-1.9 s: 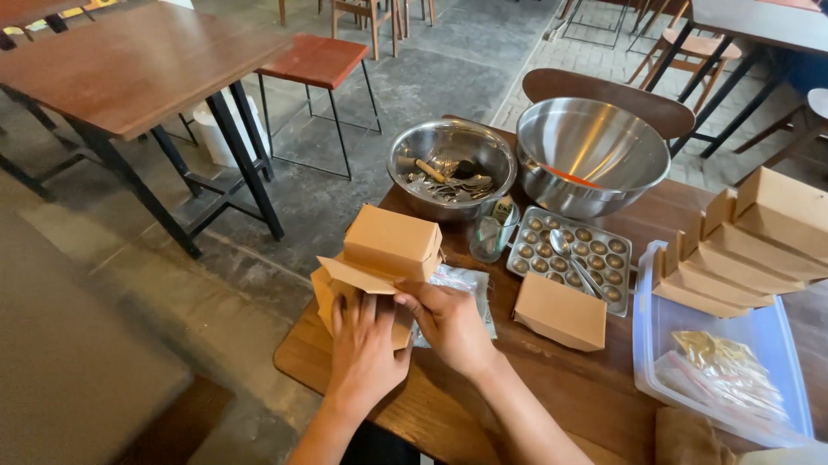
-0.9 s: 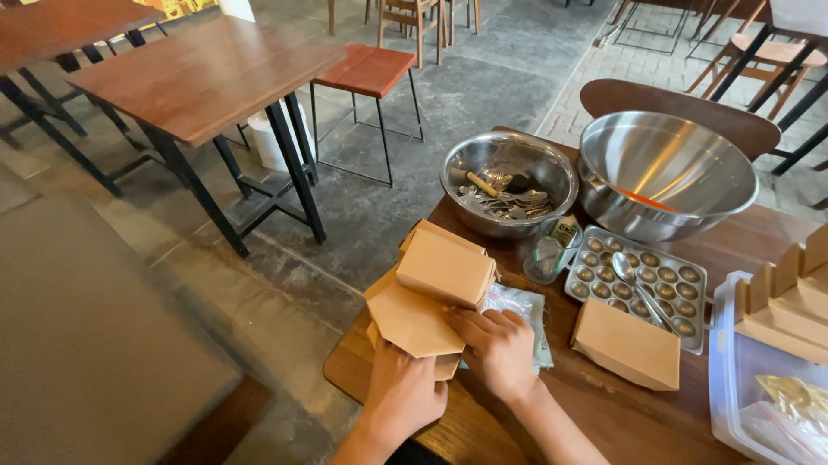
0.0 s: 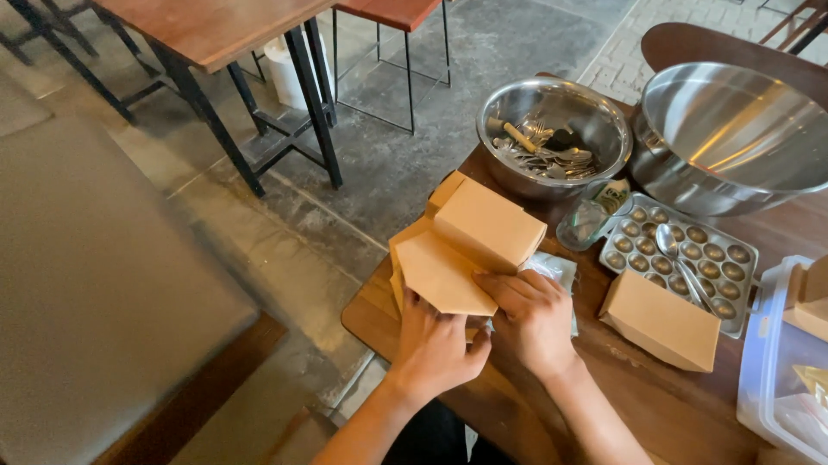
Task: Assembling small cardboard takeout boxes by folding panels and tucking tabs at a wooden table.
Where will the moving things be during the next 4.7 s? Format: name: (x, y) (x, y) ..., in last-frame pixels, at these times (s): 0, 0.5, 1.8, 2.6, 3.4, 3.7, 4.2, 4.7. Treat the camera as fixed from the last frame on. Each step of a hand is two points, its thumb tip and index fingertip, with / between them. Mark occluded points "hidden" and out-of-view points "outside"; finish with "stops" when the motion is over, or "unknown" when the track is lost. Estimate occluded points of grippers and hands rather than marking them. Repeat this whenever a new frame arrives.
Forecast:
brown cardboard takeout box: (467, 245) (472, 247) (665, 299) (753, 346) (739, 363) (765, 388) (695, 301) (718, 333)
stack of nested open cardboard boxes: (449, 258) (449, 258) (449, 258) (465, 234) (456, 231) stops
left hand: (483, 327)/(481, 303) (490, 340)/(480, 293) (607, 301)/(628, 290) (438, 197)/(438, 189) (547, 279)/(551, 237) (708, 346)/(702, 289) (644, 287)/(627, 266) (668, 390)/(639, 327)
right hand: (516, 299)/(479, 275) (518, 303)/(483, 271) (624, 330)/(757, 242) (755, 370)/outside (767, 390)/outside outside (734, 403)/(729, 374) outside

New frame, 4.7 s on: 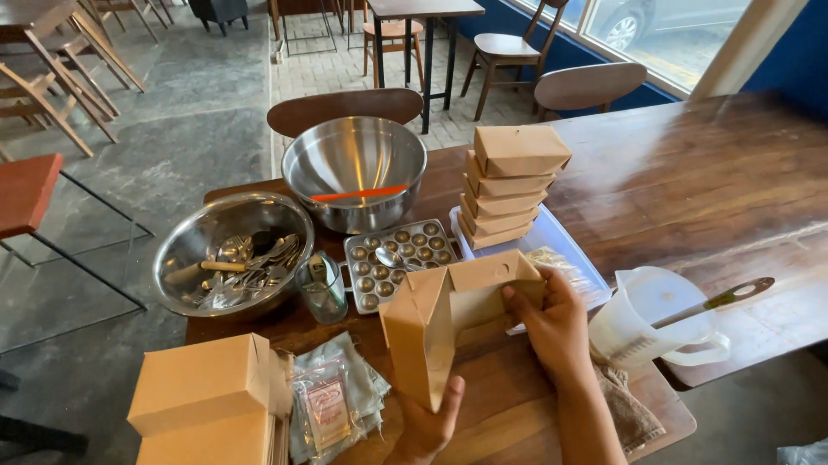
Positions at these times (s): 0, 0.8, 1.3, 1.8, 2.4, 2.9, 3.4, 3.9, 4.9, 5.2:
brown cardboard takeout box: (446, 316) (455, 370) (440, 346) (431, 344) (432, 323) (437, 312) (428, 313) (427, 323) (429, 328) (424, 323)
left hand: (456, 382)/(413, 349) (358, 337)/(364, 302) (415, 317)/(425, 289) (375, 312)/(389, 309) (394, 333)/(405, 324) (430, 306)/(425, 296) (416, 308)/(415, 305) (417, 318)/(416, 313) (416, 316)/(423, 321) (398, 336)/(387, 262)
right hand: (509, 290)/(516, 276) (464, 316)/(471, 304) (465, 294)/(456, 275) (466, 303)/(456, 283) (455, 291)/(440, 286) (451, 288)/(448, 287) (457, 286)/(439, 290) (460, 298)/(441, 298) (442, 315)/(444, 313) (487, 284)/(484, 289)

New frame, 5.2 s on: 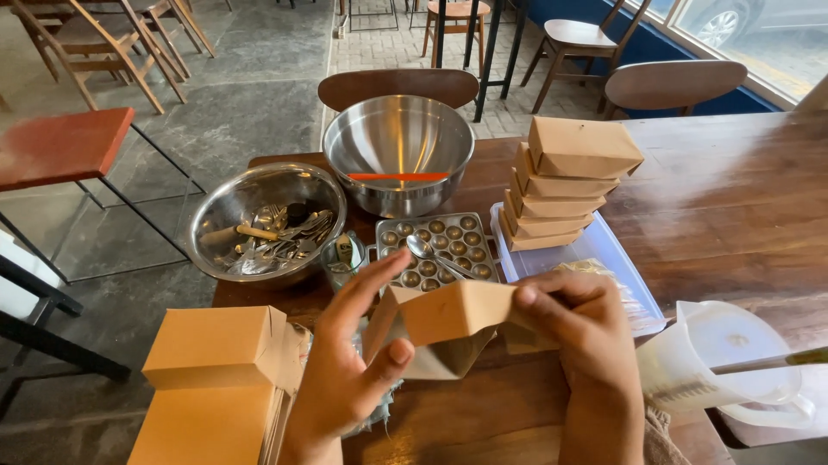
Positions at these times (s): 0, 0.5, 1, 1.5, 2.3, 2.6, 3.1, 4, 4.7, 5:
brown cardboard takeout box: (442, 327) (458, 281) (471, 318) (487, 383) (464, 343) (467, 353) (453, 325) (451, 309) (420, 264) (421, 271)
small clear plastic packet: hidden hidden hidden hidden hidden hidden (583, 327) (558, 316) (421, 308) (438, 310)
left hand: (404, 348)/(408, 256) (414, 288)/(370, 230) (412, 317)/(383, 227) (406, 340)/(426, 317) (434, 312)/(425, 335) (449, 338)/(460, 330) (424, 297)/(408, 338) (426, 267)/(435, 288) (377, 253)/(391, 238) (379, 248)/(382, 236)
right hand: (520, 295)/(516, 299) (554, 237)/(531, 232) (544, 243)/(527, 224) (519, 298)/(498, 275) (525, 303)/(513, 276) (605, 313)/(560, 259) (570, 329)/(578, 319) (585, 300)/(593, 300) (455, 310)/(454, 305) (469, 300)/(480, 300)

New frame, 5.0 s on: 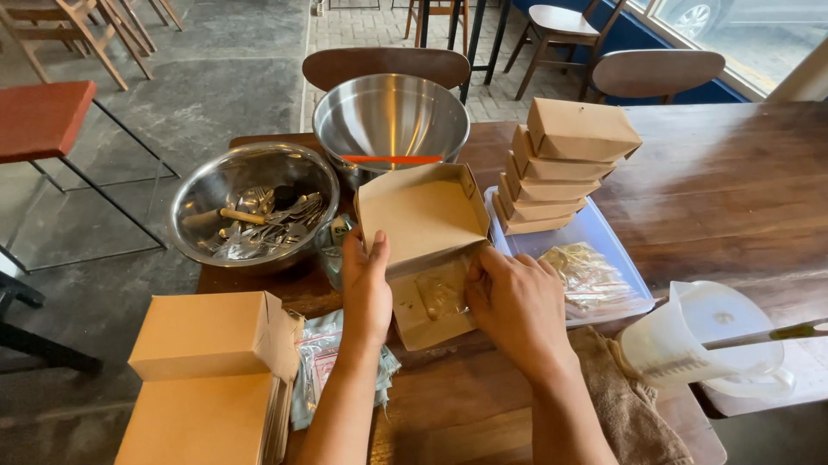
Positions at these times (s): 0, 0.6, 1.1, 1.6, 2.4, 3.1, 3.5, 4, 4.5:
brown cardboard takeout box: (424, 253) (464, 279) (509, 237) (500, 237) (443, 228) (500, 245) (445, 240) (454, 245) (461, 251)
small clear plastic packet: (441, 293) (478, 324) (498, 293) (479, 291) hidden hidden hidden hidden hidden
left hand: (382, 229)/(383, 217) (422, 240)/(417, 217) (471, 385)/(444, 219) (478, 317)/(432, 205) (405, 269)/(414, 248) (480, 294)/(433, 231) (379, 254)/(369, 226) (408, 259)/(365, 215) (413, 283)/(380, 231)
right hand: (473, 283)/(484, 283) (499, 243)/(514, 186) (581, 227)/(600, 183) (580, 228)/(607, 186) (497, 278)/(528, 197) (521, 254)/(570, 193) (501, 300)/(521, 211) (486, 306)/(526, 211) (507, 292)/(547, 209)

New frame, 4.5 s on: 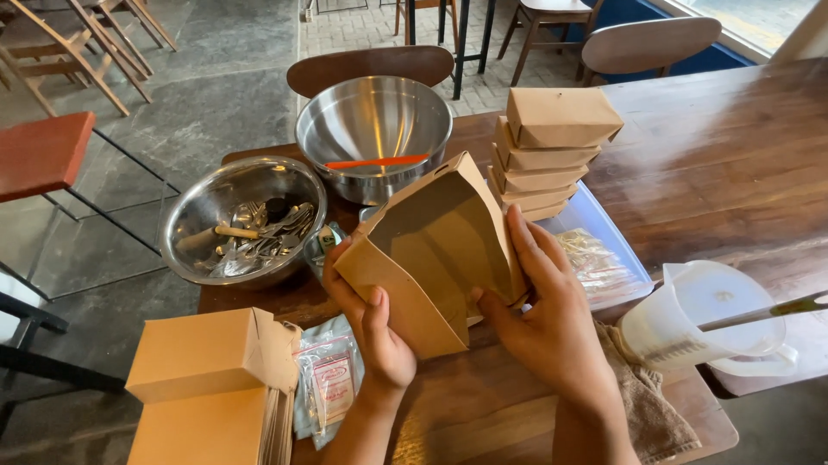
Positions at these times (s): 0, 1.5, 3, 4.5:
left hand: (380, 292)/(350, 242) (461, 318)/(449, 287) (438, 331)/(443, 319) (459, 363)/(394, 258)
right hand: (483, 292)/(515, 205) (480, 284)/(479, 224) (453, 318)/(468, 267) (474, 292)/(471, 211)

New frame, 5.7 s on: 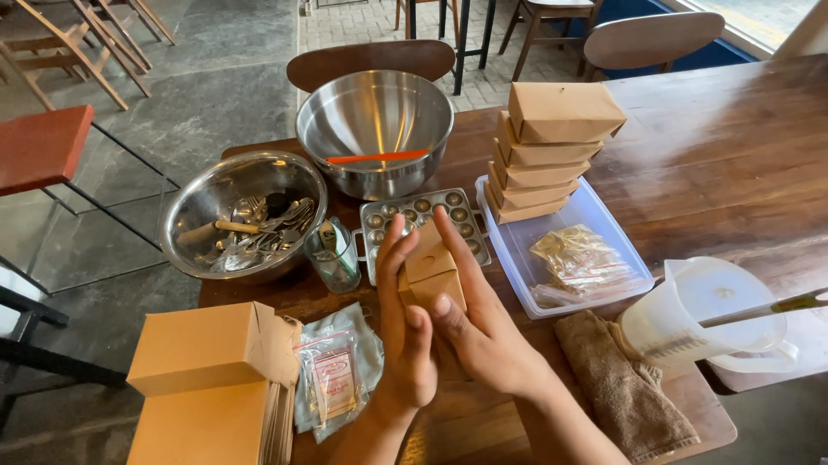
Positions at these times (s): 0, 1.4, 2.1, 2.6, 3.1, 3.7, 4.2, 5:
brown cardboard takeout box: (431, 274) (440, 273) (452, 280) (463, 281) (464, 284) (435, 267) (440, 283) (332, 351)
left hand: (413, 312)/(416, 236) (366, 303)/(343, 256) (379, 319)/(362, 235) (343, 333)/(375, 236) (419, 320)/(391, 248) (425, 288)/(371, 229) (439, 322)/(395, 262) (315, 451)/(267, 356)
right hand: (439, 303)/(441, 216) (528, 280)/(508, 189) (539, 284)/(543, 190) (591, 315)/(540, 250) (541, 250)/(508, 189) (468, 237)/(491, 250) (462, 273)/(465, 237) (348, 393)/(361, 384)

